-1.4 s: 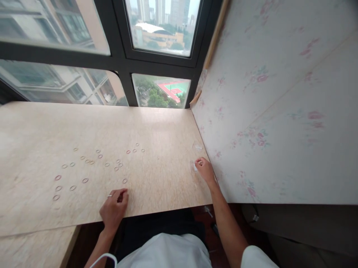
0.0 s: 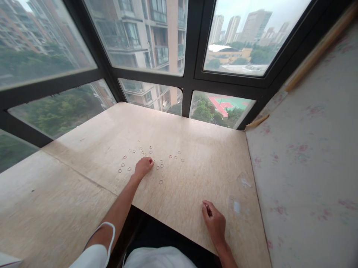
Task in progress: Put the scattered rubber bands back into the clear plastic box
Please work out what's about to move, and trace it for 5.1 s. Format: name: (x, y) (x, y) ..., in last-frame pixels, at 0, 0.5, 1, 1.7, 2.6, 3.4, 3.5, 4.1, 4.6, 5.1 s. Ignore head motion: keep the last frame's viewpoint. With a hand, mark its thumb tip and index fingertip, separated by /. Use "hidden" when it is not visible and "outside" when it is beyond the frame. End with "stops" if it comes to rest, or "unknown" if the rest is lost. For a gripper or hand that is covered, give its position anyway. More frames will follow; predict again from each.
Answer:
pale yellow rubber band: (153, 162) (158, 167) (198, 182) (236, 197) hidden hidden hidden hidden hidden hidden
pale green rubber band: (162, 165) (162, 165) (162, 165) (162, 165) (162, 165) (165, 168) (166, 169) (188, 179) (241, 201) hidden
left hand: (152, 163)/(152, 164) (157, 167)/(156, 168) (198, 179)/(194, 179) (232, 196)/(235, 196) (178, 198)/(183, 198) (175, 202)/(179, 203) (175, 202)/(179, 203) (176, 201)/(180, 202) stops
right hand: (204, 205)/(202, 203) (202, 209)/(199, 207) (203, 211)/(199, 209) (205, 216)/(201, 216) (192, 193)/(190, 188) (163, 170)/(165, 166) (165, 171)/(166, 167) (187, 178)/(190, 180) (242, 198)/(244, 201) (230, 200)/(228, 196)

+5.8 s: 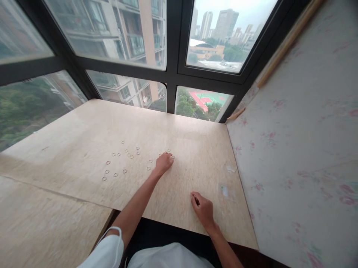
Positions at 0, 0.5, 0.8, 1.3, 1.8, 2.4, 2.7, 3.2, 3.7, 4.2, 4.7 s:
pale green rubber band: (173, 157) (174, 164) (181, 160) (215, 176) (225, 185) hidden hidden hidden hidden hidden hidden
green rubber band: (169, 150) (169, 150) (169, 150) (169, 150) (169, 150) (169, 150) (169, 150) (169, 150) (168, 150) (173, 155) (173, 158)
left hand: (172, 159)/(172, 158) (175, 163)/(172, 164) (178, 159)/(180, 163) (216, 174)/(211, 172) (223, 185)/(226, 186) (182, 187)/(179, 194) (182, 196)/(180, 201) (177, 192)/(177, 198) stops
right hand: (193, 196)/(189, 194) (196, 193)/(192, 191) (196, 194)/(192, 191) (198, 192)/(194, 191) (199, 195)/(199, 201) (200, 191)/(195, 190) (197, 199)/(194, 198) (179, 165)/(178, 163) (168, 153)/(168, 149) (174, 157)/(174, 153) (172, 159)/(172, 155)

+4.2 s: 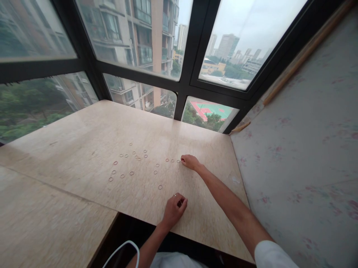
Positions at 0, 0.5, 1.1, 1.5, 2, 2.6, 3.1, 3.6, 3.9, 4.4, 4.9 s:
green rubber band: (179, 161) (180, 164) (203, 181) (237, 197) hidden hidden hidden hidden hidden hidden hidden
green rubber band: (126, 156) (126, 156) (126, 156) (126, 156) (126, 156) (126, 156) (126, 156) (126, 156) (126, 156) (128, 157) (134, 156)
left hand: (185, 200)/(185, 205) (185, 199)/(185, 205) (186, 200)/(185, 206) (186, 201)/(184, 205) (186, 202)/(184, 207) (171, 198)/(170, 205) (105, 185)/(106, 180) (112, 166)/(114, 164) (123, 159)/(124, 159) (128, 158)/(128, 160) (133, 156)/(133, 161)
right hand: (181, 163)/(181, 159) (179, 165)/(179, 161) (205, 180)/(205, 182) (240, 196)/(239, 197) (222, 202)/(219, 199) (201, 208)/(200, 202) stops

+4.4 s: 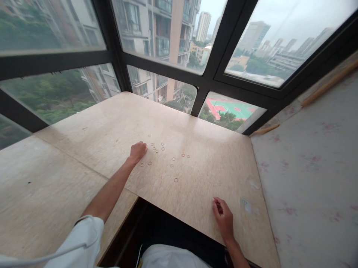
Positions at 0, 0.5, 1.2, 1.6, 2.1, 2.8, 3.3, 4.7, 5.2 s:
green rubber band: (147, 147) (154, 147) (218, 171) (248, 197) hidden hidden hidden hidden hidden
dark green rubber band: (162, 144) (162, 144) (162, 144) (162, 144) (162, 144) (162, 144) (162, 144) (173, 149) (206, 159)
left hand: (147, 148)/(146, 150) (153, 147)/(153, 151) (223, 170)/(219, 172) (249, 195)/(250, 198) (243, 194)/(243, 196) (199, 193)/(201, 194) stops
right hand: (214, 203)/(213, 199) (215, 203)/(214, 199) (218, 205)/(214, 199) (218, 206)/(215, 204) (218, 206)/(214, 202) (203, 179)/(200, 175) (173, 148)/(169, 146) (171, 147)/(171, 145) (207, 157)/(208, 159)

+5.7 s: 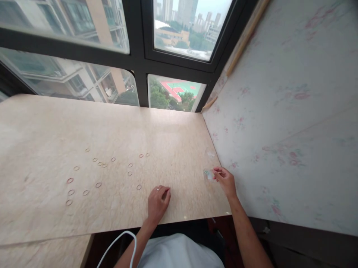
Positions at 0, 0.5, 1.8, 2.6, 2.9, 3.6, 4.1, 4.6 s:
dark purple rubber band: (139, 187) (139, 187) (140, 193) (199, 172) (213, 170) hidden hidden hidden
left hand: (168, 191)/(170, 191) (169, 192)/(170, 192) (139, 193)/(139, 195) (202, 172)/(199, 172) (214, 171)/(214, 169) (170, 180)/(169, 184) (154, 191)/(154, 194) (152, 191)/(152, 193)
right hand: (213, 170)/(213, 170) (205, 182)/(201, 180) (195, 193)/(192, 193) (197, 192)/(193, 191) (198, 192)/(194, 192) (196, 192)/(192, 192) (173, 171)/(171, 170) (111, 163)/(112, 158)

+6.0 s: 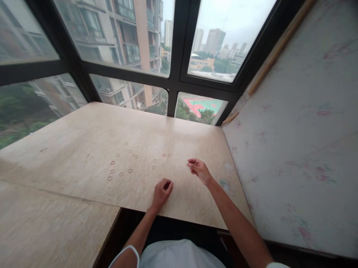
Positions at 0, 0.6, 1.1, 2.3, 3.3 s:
dark purple rubber band: (187, 164) (234, 184) hidden hidden hidden
dark brown rubber band: (130, 170) (130, 170) (130, 170) (132, 167) (177, 165)
left hand: (172, 183)/(171, 186) (174, 183)/(173, 185) (173, 182)/(172, 185) (130, 171)/(132, 168) (177, 166)/(176, 164)
right hand: (188, 164)/(188, 162) (235, 181)/(237, 180) (214, 189)/(212, 186) (202, 191)/(201, 189) (204, 190)/(201, 189)

